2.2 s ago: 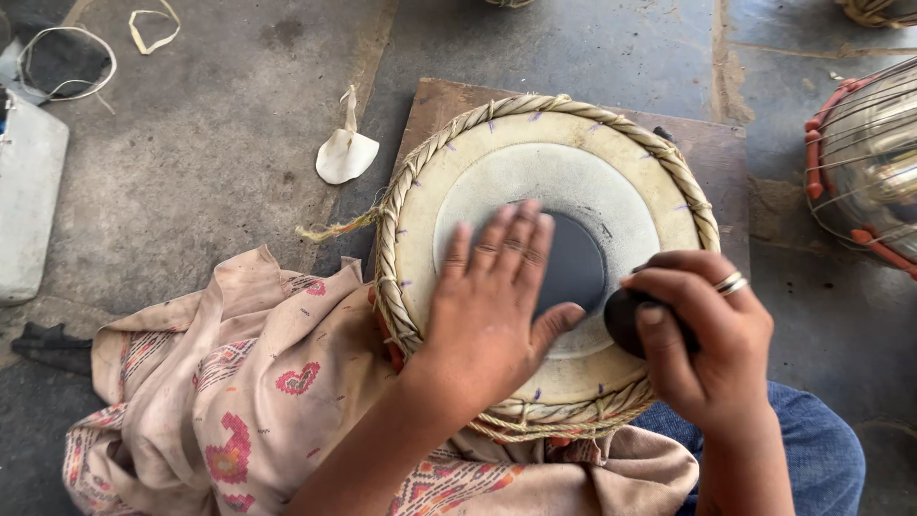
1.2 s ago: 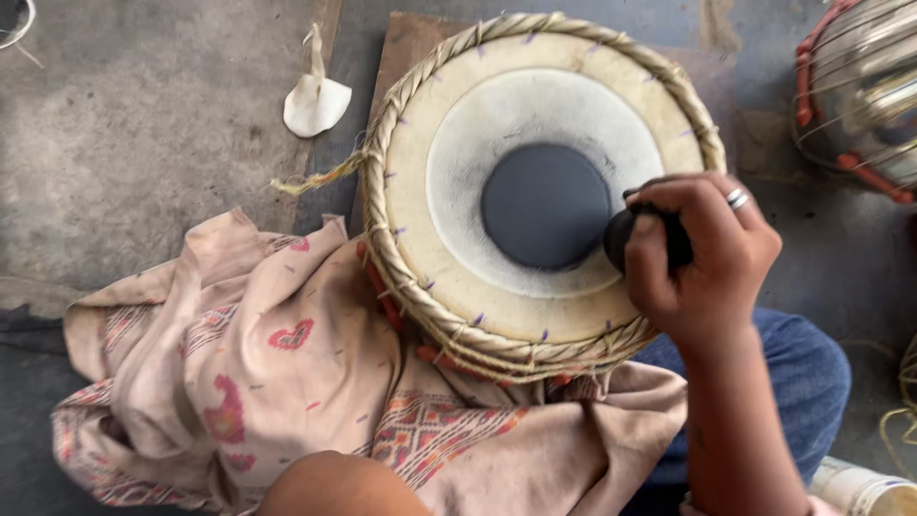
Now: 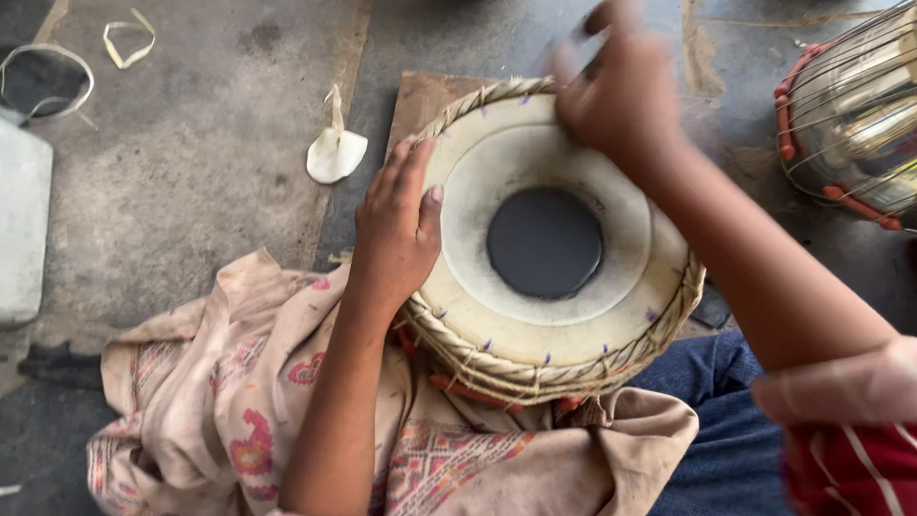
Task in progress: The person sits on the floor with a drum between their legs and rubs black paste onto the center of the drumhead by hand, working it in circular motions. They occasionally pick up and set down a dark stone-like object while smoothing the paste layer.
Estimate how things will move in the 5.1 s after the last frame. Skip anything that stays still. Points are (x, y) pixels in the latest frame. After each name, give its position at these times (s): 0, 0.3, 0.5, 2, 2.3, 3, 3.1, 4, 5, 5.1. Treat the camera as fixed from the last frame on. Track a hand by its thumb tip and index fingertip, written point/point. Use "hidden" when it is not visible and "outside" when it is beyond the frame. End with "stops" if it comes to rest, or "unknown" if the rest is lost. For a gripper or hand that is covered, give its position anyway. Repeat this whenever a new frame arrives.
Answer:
smooth black stone: hidden hidden hidden (523, 207) (549, 164) (599, 83) hidden hidden hidden hidden
tabla drum with braided rim and black center: (547, 241) (551, 241) (548, 244) (545, 240) (547, 247) (546, 245) (543, 246) (541, 245) (523, 233) (522, 230)
left hand: (437, 194)/(425, 143) (427, 197)/(422, 142) (439, 203)/(423, 136) (531, 256)/(519, 191) (454, 190)/(418, 134) (454, 188)/(441, 138) (452, 193)/(438, 136) (462, 188)/(421, 109) (585, 208)/(585, 159) (518, 105)/(506, 62)
right hand: (533, 127)/(553, 73) (519, 190)/(525, 145) (514, 229)/(515, 189) (520, 228)/(530, 209) (511, 170)/(533, 135) (539, 128)/(575, 102) (489, 271)/(506, 220) (544, 139)/(591, 85) (662, 173)/(680, 131) (658, 173)/(676, 132)

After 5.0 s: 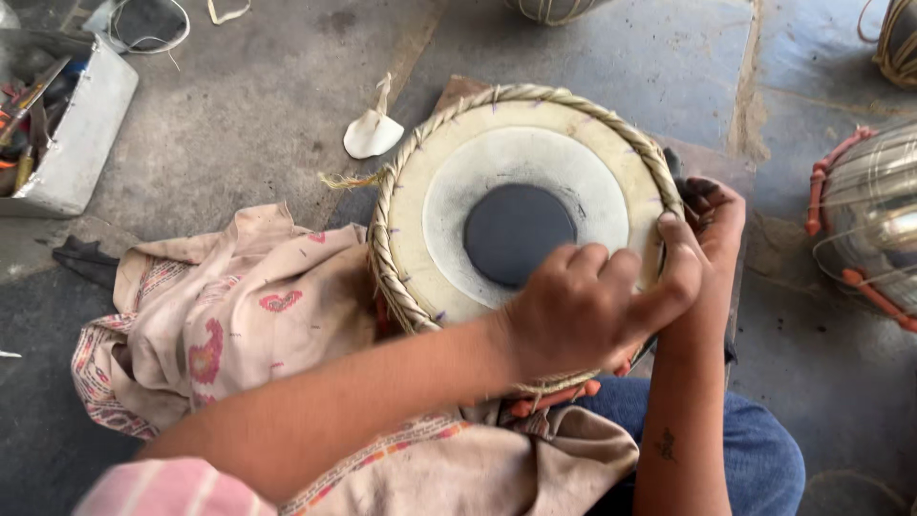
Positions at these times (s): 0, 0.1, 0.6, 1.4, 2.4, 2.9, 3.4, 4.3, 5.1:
left hand: (590, 232)/(599, 182) (549, 121)/(544, 77) (555, 199)/(545, 176) (561, 225)/(552, 188) (520, 90)/(489, 47) (570, 227)/(549, 175) (583, 297)/(572, 237) (547, 119)/(501, 61) (573, 203)/(525, 152)
right hand: (676, 213)/(702, 176) (673, 214)/(699, 177) (671, 219)/(698, 184) (666, 216)/(681, 193) (667, 209)/(679, 187) (671, 214)/(689, 189) (668, 214)/(689, 187) (668, 211)/(694, 187) (672, 208)/(697, 186)

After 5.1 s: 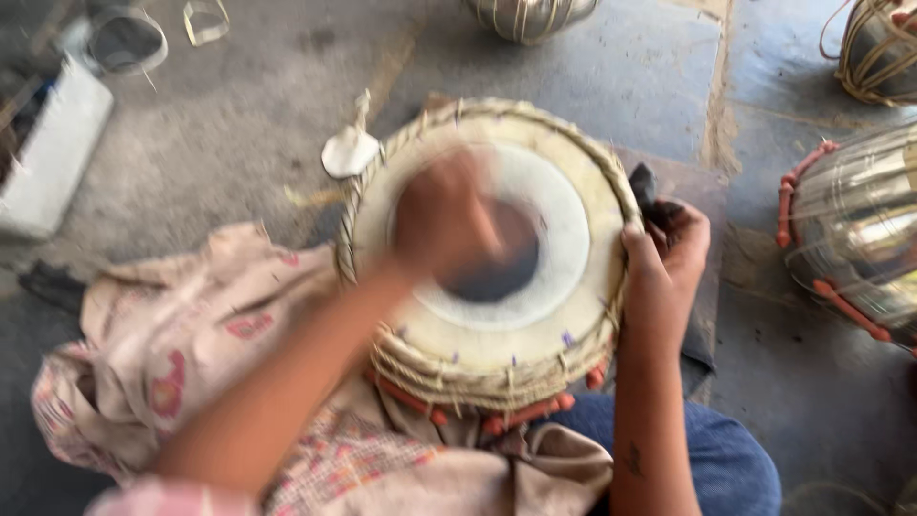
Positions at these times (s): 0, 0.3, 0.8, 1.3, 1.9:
smooth black stone: hidden (522, 292) (508, 307) (437, 333) (577, 129)
tabla drum with braided rim and black center: (490, 258) (481, 251) (500, 256) (509, 280) (509, 274)
left hand: (536, 221)/(486, 170) (581, 314)/(533, 244) (452, 240)/(395, 162) (431, 224)/(398, 160) (433, 219)/(406, 158)
right hand: (636, 225)/(660, 202) (635, 234)/(641, 221) (487, 305)/(499, 289) (424, 343)/(427, 297) (528, 155)/(551, 133)

